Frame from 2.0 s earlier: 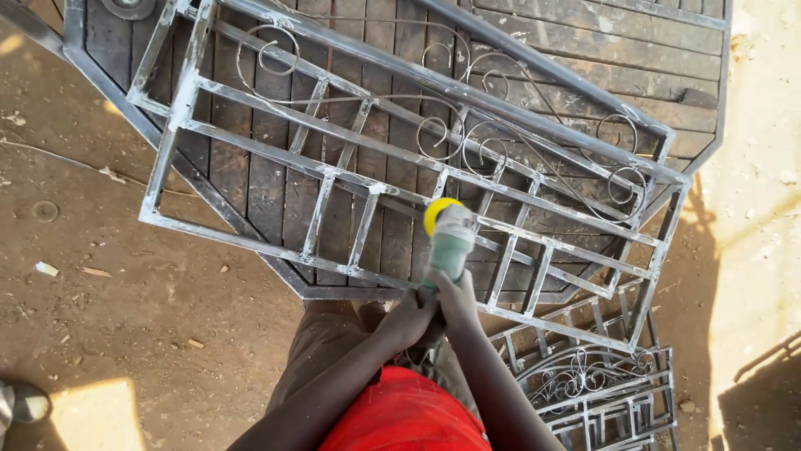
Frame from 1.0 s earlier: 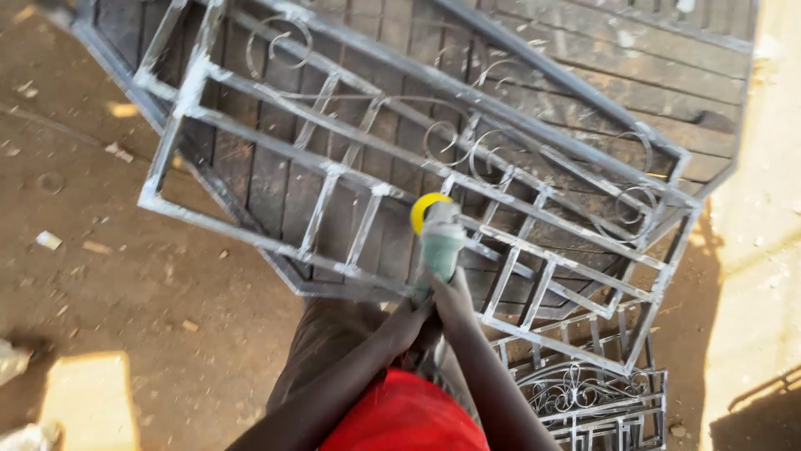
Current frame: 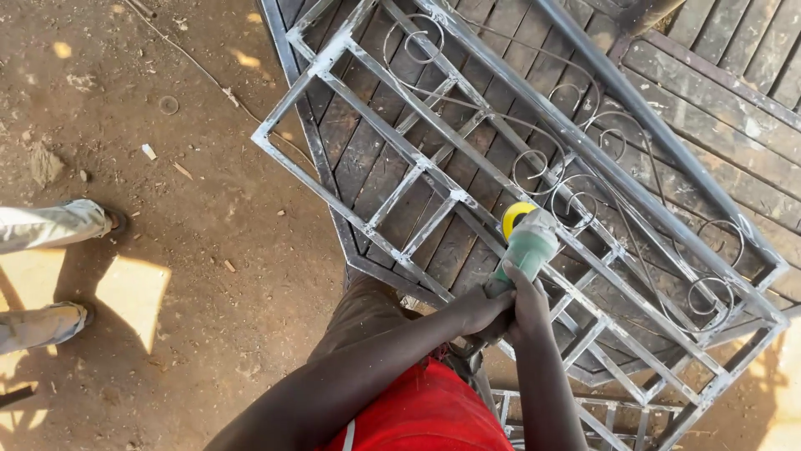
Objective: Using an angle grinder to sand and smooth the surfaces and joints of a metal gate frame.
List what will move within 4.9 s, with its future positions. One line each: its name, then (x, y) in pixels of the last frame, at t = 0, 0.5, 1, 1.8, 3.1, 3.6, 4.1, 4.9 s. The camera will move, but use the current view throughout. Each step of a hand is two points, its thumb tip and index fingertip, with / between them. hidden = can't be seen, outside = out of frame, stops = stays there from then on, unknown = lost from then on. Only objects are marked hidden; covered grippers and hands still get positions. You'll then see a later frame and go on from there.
green angle grinder with yellow disc: (526, 254) (519, 248) (514, 277) (469, 233) (471, 245) (446, 280) (442, 279) (464, 287)
left hand: (539, 302)/(507, 307) (514, 287)/(502, 299) (503, 313)/(496, 335) (472, 274)/(465, 283) (489, 282)/(475, 289) (483, 331)/(470, 327) (480, 339)/(467, 325) (442, 311)/(434, 294)
right hand: (503, 262)/(509, 267) (495, 257)/(504, 261) (489, 291)/(498, 291) (441, 254)/(471, 251) (444, 262)/(470, 258) (427, 310)/(457, 291) (429, 319)/(457, 299) (446, 321)/(474, 306)

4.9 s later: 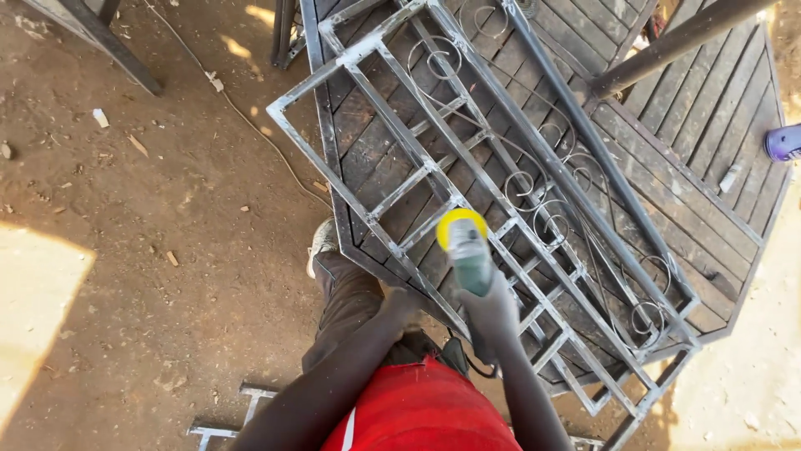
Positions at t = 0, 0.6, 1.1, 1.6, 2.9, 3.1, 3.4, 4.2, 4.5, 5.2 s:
green angle grinder with yellow disc: (472, 267) (531, 254) (457, 205) (469, 198) (464, 203) (465, 192) (449, 158) (442, 158) (438, 157) (433, 157)
metal gate frame with scrollwork: (512, 220) (539, 192) stops
left hand: (428, 304)/(417, 292) (453, 245)/(445, 246) (482, 230)/(465, 256) (498, 226)/(472, 246) (498, 216)/(479, 244) (496, 213)/(474, 238) (481, 181)/(458, 205) (473, 162)/(459, 197) (470, 161)/(456, 195) (472, 162)/(446, 196)
right hand: (455, 297)/(477, 287) (495, 266)/(525, 268) (445, 216)/(472, 214) (466, 217)/(480, 211) (468, 226)/(480, 217) (472, 207)/(478, 210) (441, 151)/(465, 169) (443, 165)/(449, 177) (451, 169)/(453, 167) (446, 166)/(452, 161)

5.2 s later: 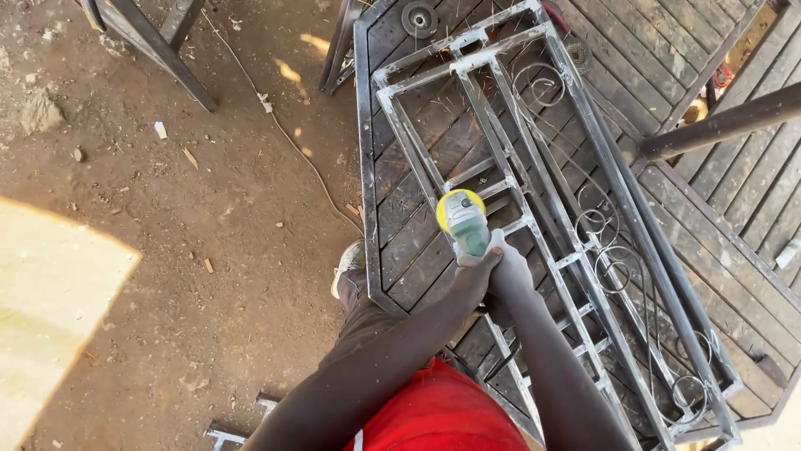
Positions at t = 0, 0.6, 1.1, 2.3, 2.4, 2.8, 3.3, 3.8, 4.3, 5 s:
green angle grinder with yellow disc: (469, 232) (476, 247) (498, 229) (512, 204) (508, 206) (515, 206) (511, 220) (529, 274) (502, 281) (459, 264)
metal gate frame with scrollwork: (572, 258) (572, 258) (572, 258) (572, 258) (572, 258) (572, 258) (572, 258) (573, 255) (591, 275) (630, 303)
left hand: (508, 246)/(478, 265) (497, 276)/(463, 281) (520, 269)/(494, 279) (502, 226)/(472, 248) (497, 225)/(475, 252) (505, 227)/(485, 255) (502, 242)/(480, 268) (405, 141)/(391, 132) (407, 128)/(404, 121) (405, 260)/(389, 271)
right hand: (482, 248)/(488, 239) (463, 252)/(471, 258) (479, 235)/(496, 244) (491, 207)/(487, 220) (492, 208)/(488, 221) (495, 210)/(491, 222) (487, 224)/(484, 235) (513, 284)/(509, 282) (484, 280)/(479, 285) (434, 265)/(447, 279)

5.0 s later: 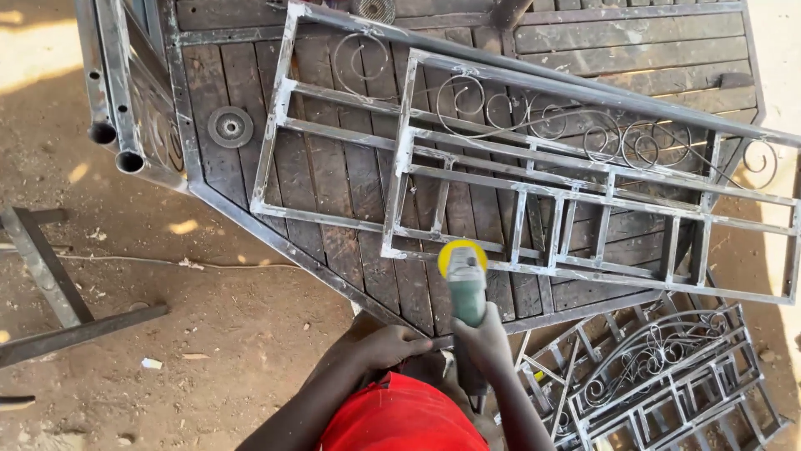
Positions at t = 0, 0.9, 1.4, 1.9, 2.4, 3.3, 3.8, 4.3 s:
green angle grinder with yellow disc: (468, 298) (410, 294) (405, 287) (415, 294) (402, 295) (443, 140) (441, 137) (430, 147)
metal gate frame with scrollwork: (609, 179) (609, 179) (609, 179) (609, 179) (609, 179) (588, 167) (581, 153) (581, 153)
left hand: (432, 341)/(428, 348) (444, 323)/(426, 332) (440, 315)/(428, 325) (446, 322)/(424, 333) (445, 318)/(422, 330) (405, 205)/(407, 217) (360, 209)/(354, 215) (358, 215)/(356, 219)
right hand: (454, 322)/(471, 314) (411, 317)/(423, 318) (404, 322)/(430, 323) (402, 329)/(424, 329) (393, 316)/(412, 315) (423, 168)/(452, 156) (428, 158)/(449, 143) (423, 175)/(443, 159)

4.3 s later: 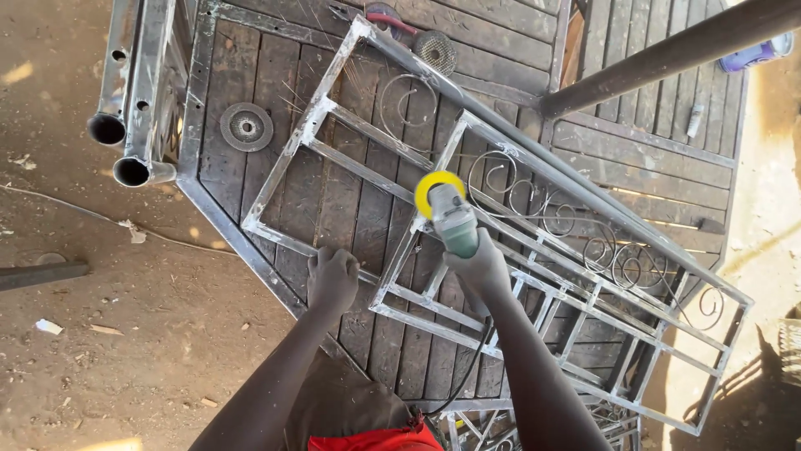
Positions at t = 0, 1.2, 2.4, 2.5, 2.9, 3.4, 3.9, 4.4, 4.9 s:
green angle grinder with yellow disc: (457, 229) (461, 232) (454, 266) (452, 264) (452, 257) (428, 285) (457, 229) (494, 139) (507, 145)
metal gate frame with scrollwork: (597, 283) (597, 283) (597, 283) (597, 283) (597, 283) (597, 283) (597, 283) (584, 270) (595, 275)
left hand: (357, 267)/(353, 269) (366, 271)/(357, 268) (365, 271)/(355, 268) (366, 271)/(355, 268) (364, 269)/(354, 267) (277, 234)/(277, 230) (277, 228)/(268, 230) (395, 262)/(385, 262) (398, 257)/(388, 262)
right hand: (443, 258)/(465, 244) (449, 263)/(471, 247) (438, 293)/(459, 284) (437, 291)/(458, 281) (435, 286)/(455, 275) (432, 318)/(444, 296) (454, 264)/(472, 241) (485, 171)/(508, 158) (493, 179)/(517, 165)

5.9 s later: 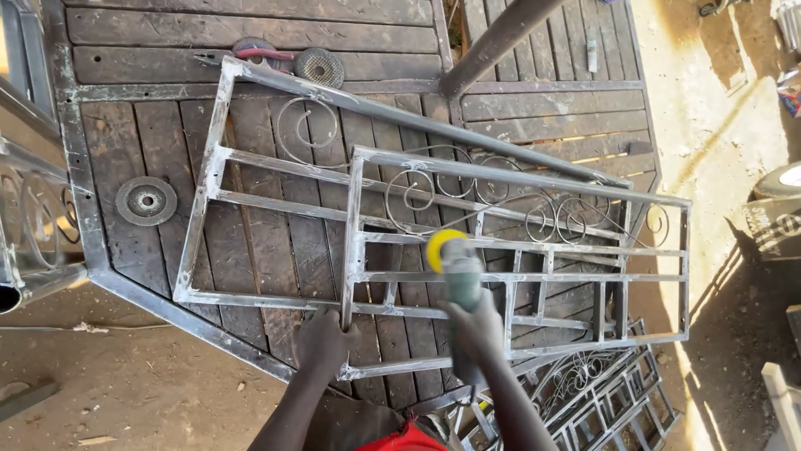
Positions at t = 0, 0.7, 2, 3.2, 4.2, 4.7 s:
green angle grinder with yellow disc: (462, 282) (528, 320) (653, 322) (706, 308) (705, 310) (704, 301)
metal gate frame with scrollwork: (548, 251) (517, 294) (607, 317) (590, 300) (597, 303) (591, 302)
left hand: (353, 327)/(342, 332) (268, 360)/(256, 371) (448, 380)/(417, 355) (516, 387)/(485, 348) (506, 387)/(485, 378) (503, 384)/(475, 382)
right hand: (444, 308)/(457, 302) (506, 332)/(514, 335) (639, 335)/(644, 335) (692, 311)/(696, 316) (692, 313)/(697, 318) (693, 306)/(698, 311)

